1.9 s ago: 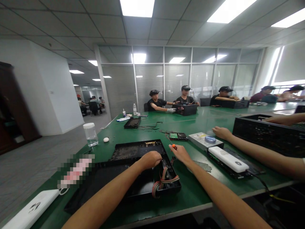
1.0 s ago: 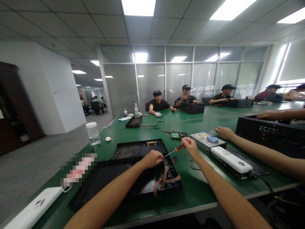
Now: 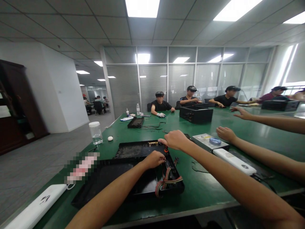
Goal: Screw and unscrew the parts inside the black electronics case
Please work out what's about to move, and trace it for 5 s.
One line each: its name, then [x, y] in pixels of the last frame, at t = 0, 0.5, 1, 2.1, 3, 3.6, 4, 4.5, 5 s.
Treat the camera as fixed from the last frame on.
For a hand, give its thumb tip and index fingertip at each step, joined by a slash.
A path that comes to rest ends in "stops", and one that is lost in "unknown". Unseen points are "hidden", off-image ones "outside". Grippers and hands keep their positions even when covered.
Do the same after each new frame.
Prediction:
orange-handled screwdriver: [166, 152] [167, 151] [168, 152] [182, 147] [187, 204] [182, 163] [180, 149] stops
black case panel with ribbon cables: [132, 180] [132, 180] [132, 180] [132, 180] [139, 182] [133, 150] [135, 152] stops
black case panel with small circuit board: [142, 150] [142, 150] [142, 150] [142, 150] [143, 149] [136, 172] [136, 180] stops
left hand: [165, 163]/[166, 163] [164, 162]/[166, 163] [164, 162]/[166, 162] [148, 165]/[147, 165] [144, 158]/[144, 157] [139, 193]/[136, 193] [147, 192]/[148, 181] [165, 167]/[164, 168] [167, 164]/[165, 166]
right hand: [161, 141]/[168, 141] [164, 142]/[170, 141] [166, 143]/[173, 143] [176, 149]/[179, 155] [196, 202]/[187, 199] [171, 158]/[164, 152] [180, 151]/[178, 150] [177, 150]/[176, 150] [178, 148]/[178, 151]

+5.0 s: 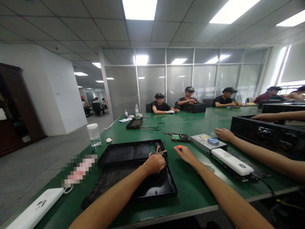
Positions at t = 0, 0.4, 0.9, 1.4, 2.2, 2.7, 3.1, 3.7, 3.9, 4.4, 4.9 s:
orange-handled screwdriver: [179, 148] [174, 141] [174, 154] [168, 154] [165, 153] [168, 150] [189, 143] [185, 148] [171, 201] [173, 187] [177, 162]
black case panel with ribbon cables: [133, 153] [133, 153] [133, 153] [133, 153] [133, 153] [133, 153] [133, 153] [133, 153] [132, 152] [131, 146] [131, 169]
black case panel with small circuit board: [133, 182] [133, 182] [133, 182] [133, 182] [133, 182] [133, 182] [133, 182] [133, 182] [133, 183] [135, 174] [137, 149]
left hand: [165, 165]/[163, 166] [163, 166]/[165, 168] [162, 165]/[164, 162] [162, 165]/[165, 161] [163, 165]/[165, 164] [163, 165]/[166, 163] [165, 166]/[166, 167] [163, 160]/[165, 155] [147, 155]/[149, 145] [140, 156]/[144, 152] [137, 191]/[140, 188]
right hand: [176, 148]/[176, 152] [183, 143]/[182, 143] [180, 145]/[181, 148] [168, 149]/[171, 149] [162, 146]/[166, 144] [168, 144]/[170, 145] [191, 140]/[191, 144] [178, 152]/[181, 157] [177, 202]/[175, 198] [179, 188]/[175, 186] [176, 155]/[173, 151]

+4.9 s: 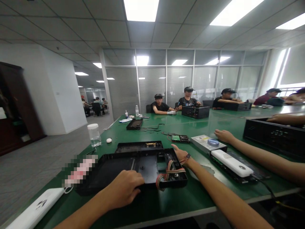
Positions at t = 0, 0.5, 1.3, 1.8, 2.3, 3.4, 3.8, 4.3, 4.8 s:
orange-handled screwdriver: [178, 164] [181, 148] [174, 152] [170, 157] [173, 154] [172, 155] [173, 154] [174, 151] [175, 150]
black case panel with ribbon cables: [133, 171] [129, 182] stops
left hand: [139, 193]/[142, 190] [142, 174]/[142, 170] [144, 162]/[144, 164] [148, 157]/[148, 158] [158, 163]/[159, 164] [160, 171]/[160, 171] [159, 163]/[161, 163] [160, 164]/[163, 163] [161, 163]/[163, 164]
right hand: [177, 157]/[173, 153] [179, 150]/[180, 153] [172, 152]/[174, 157] [169, 160]/[173, 166] [169, 156]/[173, 163] [170, 156]/[173, 162] [170, 156]/[173, 162] [171, 152]/[174, 159] [172, 151]/[175, 155]

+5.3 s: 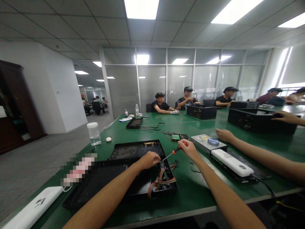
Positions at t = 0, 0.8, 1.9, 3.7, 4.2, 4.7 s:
orange-handled screwdriver: [173, 152] [170, 153] [162, 152] [162, 162] [172, 147] [172, 146]
black case panel with ribbon cables: [125, 181] [125, 181] [125, 181] [128, 163] [130, 152] [130, 152]
black case panel with small circuit board: [138, 149] [138, 149] [138, 149] [139, 145] [128, 180] [131, 180]
left hand: [159, 162]/[161, 162] [159, 162]/[161, 162] [157, 163]/[159, 163] [140, 157]/[142, 154] [131, 202]/[133, 199] [160, 166]/[161, 166]
right hand: [179, 143]/[178, 146] [176, 145]/[176, 149] [162, 143]/[168, 146] [164, 167]/[162, 164] [173, 151]/[170, 147] [172, 149]/[172, 151]

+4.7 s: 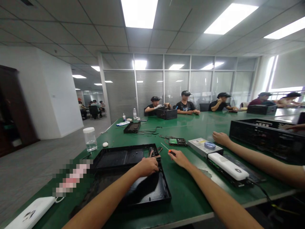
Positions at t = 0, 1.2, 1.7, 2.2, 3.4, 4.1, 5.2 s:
orange-handled screwdriver: [169, 151] [170, 150] [171, 147] [174, 153] [161, 161] [161, 159] [171, 214]
left hand: [157, 172]/[158, 173] [159, 171]/[160, 173] [161, 170]/[161, 171] [161, 171]/[161, 173] [159, 172]/[162, 165] [158, 172]/[162, 162] [145, 160]/[146, 149]
right hand: [169, 154]/[170, 156] [170, 153]/[170, 155] [173, 152]/[173, 148] [178, 142]/[179, 146] [160, 155]/[165, 154] [159, 152]/[165, 151] [170, 202]/[171, 201]

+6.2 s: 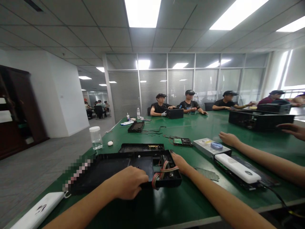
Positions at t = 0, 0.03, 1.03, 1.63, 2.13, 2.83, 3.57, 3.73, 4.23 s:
black case panel with ribbon cables: [128, 170] [126, 173] [129, 185] stops
left hand: [140, 190]/[146, 186] [140, 194]/[146, 190] [138, 167]/[142, 161] [138, 165]/[139, 167] [158, 165]/[162, 165] [164, 165]/[166, 166] [163, 163]/[166, 161] [162, 162]/[165, 163] [163, 164]/[164, 163]
right hand: [172, 159]/[166, 155] [172, 159]/[166, 155] [175, 160]/[177, 163] [173, 159]/[175, 162] [170, 160]/[173, 165] [174, 157]/[175, 159] stops

